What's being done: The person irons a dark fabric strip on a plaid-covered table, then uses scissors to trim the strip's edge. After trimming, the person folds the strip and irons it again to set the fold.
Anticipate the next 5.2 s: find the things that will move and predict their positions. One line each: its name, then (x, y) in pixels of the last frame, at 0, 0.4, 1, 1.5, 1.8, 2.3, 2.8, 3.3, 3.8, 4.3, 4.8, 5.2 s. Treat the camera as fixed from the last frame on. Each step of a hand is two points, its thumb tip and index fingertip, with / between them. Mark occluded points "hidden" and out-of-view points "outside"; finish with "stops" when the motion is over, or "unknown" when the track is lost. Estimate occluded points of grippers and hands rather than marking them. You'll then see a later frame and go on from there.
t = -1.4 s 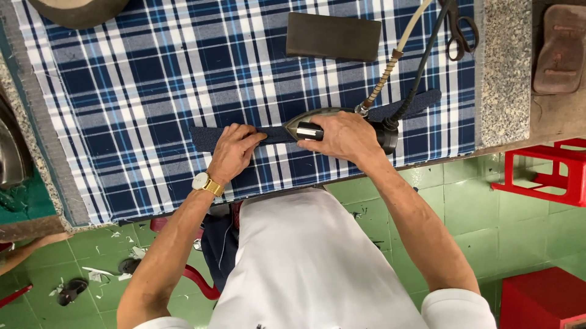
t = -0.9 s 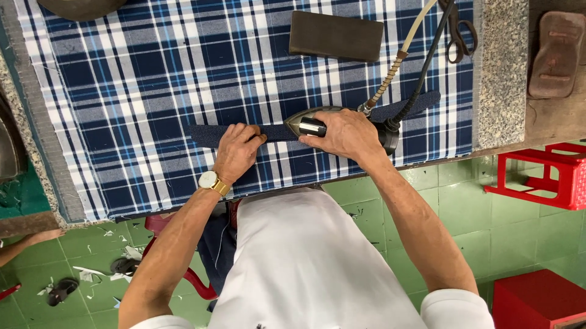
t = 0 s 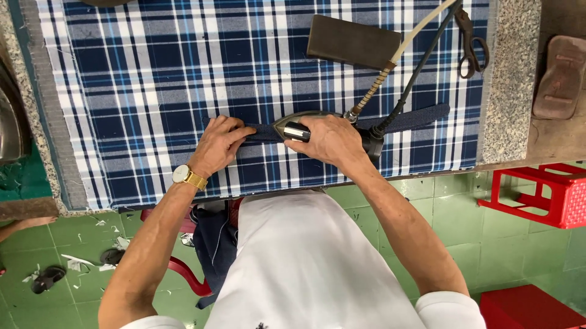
steam iron with black handle: (328, 133) (327, 134) (306, 131) (297, 131) (297, 131) (287, 128) (302, 131) (310, 131) (307, 130) (283, 127) stops
left hand: (245, 136)/(254, 132) (241, 134)/(249, 137) (227, 143)/(244, 136) (224, 134)/(229, 131) (222, 133)/(223, 135) (209, 137)/(220, 133) (227, 137)/(230, 131) (232, 137)/(237, 134) (229, 138)/(231, 139) (212, 136)/(222, 129) (209, 132)/(213, 133) (209, 135)/(211, 138)
right hand: (290, 143)/(302, 133) (290, 143)/(301, 133) (266, 140)/(278, 131) (258, 140)/(274, 130) (258, 141)/(273, 129) (245, 138)/(260, 127) (261, 136)/(279, 129) (272, 139)/(288, 132) (269, 140)/(284, 130) (243, 144)/(257, 131) stops

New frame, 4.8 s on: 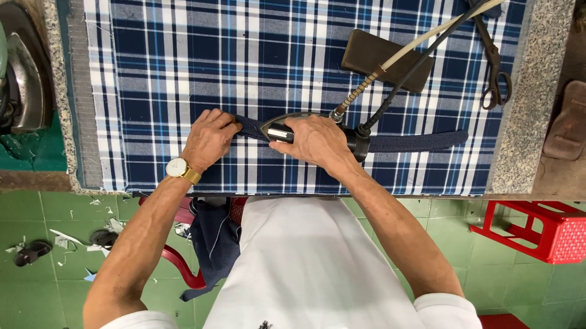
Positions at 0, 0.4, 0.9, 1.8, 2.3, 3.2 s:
steam iron with black handle: (314, 135) (314, 135) (311, 131) (273, 119) (269, 129) (263, 127)
dark rectangular block: (387, 60) (387, 60) (387, 60) (387, 60) (387, 60) (205, 66)
left hand: (235, 127)/(239, 130) (234, 131)/(235, 134) (231, 130)/(236, 131) (175, 99)/(185, 90) (307, 78)/(324, 39) (198, 103)/(190, 64)
right hand: (275, 144)/(289, 136) (275, 143)/(289, 135) (272, 134)/(287, 127) (228, 134)/(238, 123) (226, 140)/(233, 127) (219, 139)/(232, 127)

